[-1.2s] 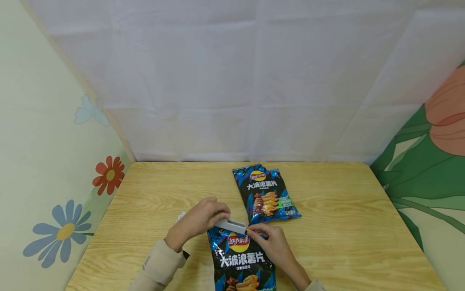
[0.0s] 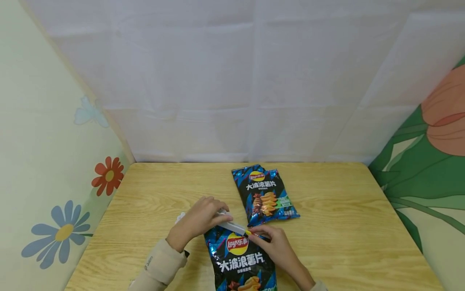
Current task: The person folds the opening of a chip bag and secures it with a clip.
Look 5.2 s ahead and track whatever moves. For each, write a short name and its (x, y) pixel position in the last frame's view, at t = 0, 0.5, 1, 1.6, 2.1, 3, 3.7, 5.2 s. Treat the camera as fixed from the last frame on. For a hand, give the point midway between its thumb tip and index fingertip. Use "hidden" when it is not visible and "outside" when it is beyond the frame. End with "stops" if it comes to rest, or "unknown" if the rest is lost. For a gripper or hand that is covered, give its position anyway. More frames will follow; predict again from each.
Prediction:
white plastic bag clip: (225, 222) (224, 222) (223, 222) (223, 224) (223, 225) (232, 230) (235, 231) (240, 233)
left hand: (237, 217) (237, 216) (234, 219) (232, 222) (231, 222) (243, 229) (246, 229) (251, 233)
right hand: (255, 234) (262, 240) (266, 242) (267, 242) stops

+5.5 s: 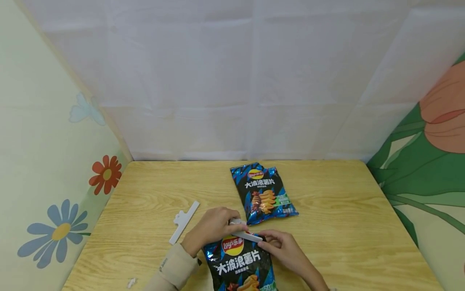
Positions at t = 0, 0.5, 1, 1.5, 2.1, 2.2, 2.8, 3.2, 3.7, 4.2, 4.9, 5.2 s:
black and blue Lay's chip bag: (240, 266) (241, 265) (245, 264) (254, 263) (270, 257) (272, 257) (285, 248) (295, 241) (304, 234) (312, 226) (319, 221) (322, 216)
white plastic bag clip: (239, 230) (240, 230) (244, 228) (252, 226) (267, 220) (269, 219) (285, 212) (297, 207) (309, 201) (318, 195) (324, 190) (325, 187)
left hand: (250, 230) (252, 231) (253, 224) (251, 215) (247, 201) (247, 200) (246, 195) (247, 194) (249, 194) (248, 193) (252, 188) (252, 189)
right hand: (264, 239) (265, 239) (268, 238) (278, 238) (296, 232) (298, 231) (314, 224) (325, 220) (337, 216) (345, 211) (355, 205) (355, 200)

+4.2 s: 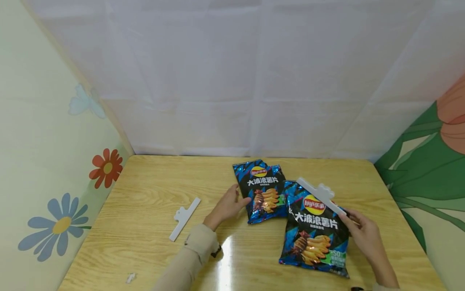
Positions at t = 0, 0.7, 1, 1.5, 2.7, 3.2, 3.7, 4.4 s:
black and blue Lay's chip bag: (315, 227) (322, 223) (325, 218) (328, 212) stops
white plastic bag clip: (323, 196) (329, 192) (330, 188) stops
right hand: (351, 212) (361, 206) (362, 202) (365, 197) (363, 197) (360, 196) (341, 188) (315, 185)

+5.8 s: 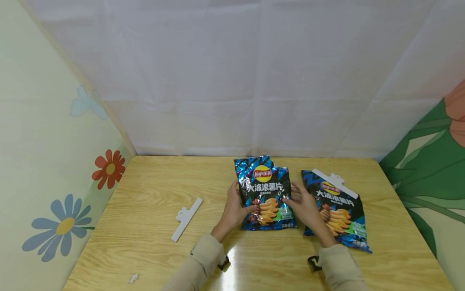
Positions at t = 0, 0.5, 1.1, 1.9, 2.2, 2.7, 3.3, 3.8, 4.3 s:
black and blue Lay's chip bag: (264, 194) (263, 196) (261, 201) (259, 203) (258, 206) (257, 210) (257, 214) (257, 218) (256, 220)
left hand: (254, 193) (253, 194) (249, 193) (245, 189) (243, 189) stops
right hand: (296, 190) (294, 193) (293, 197) (290, 200) (289, 201) (289, 201) (288, 202) (284, 203) (283, 206)

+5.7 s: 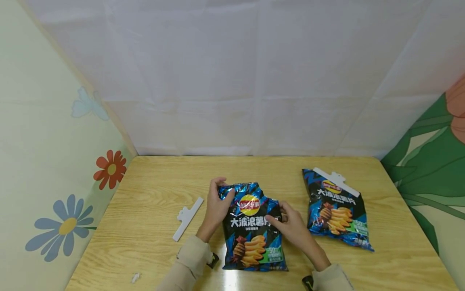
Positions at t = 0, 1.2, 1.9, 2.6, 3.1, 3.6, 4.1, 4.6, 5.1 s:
black and blue Lay's chip bag: (251, 228) (250, 231) (250, 231) (249, 232) (249, 232) (250, 233) (249, 235) stops
left hand: (237, 184) (244, 189) (251, 191) (252, 191) (251, 193) (249, 197) (248, 200) (246, 196) (249, 201)

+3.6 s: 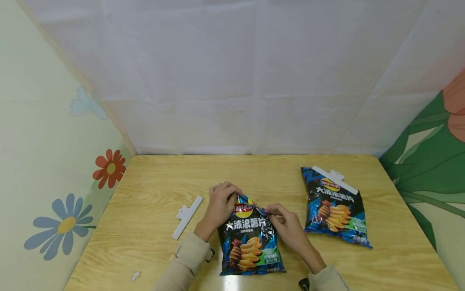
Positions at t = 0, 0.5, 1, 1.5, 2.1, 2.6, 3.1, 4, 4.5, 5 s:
black and blue Lay's chip bag: (248, 231) (248, 233) (248, 235) (247, 236) (247, 238) (247, 239) stops
left hand: (248, 195) (247, 197) (245, 193) (248, 199) (249, 201) (249, 202) (249, 203) (234, 201) (225, 202) (216, 204)
right hand: (275, 215) (275, 215) (270, 215) (270, 216) (265, 213) (261, 214) stops

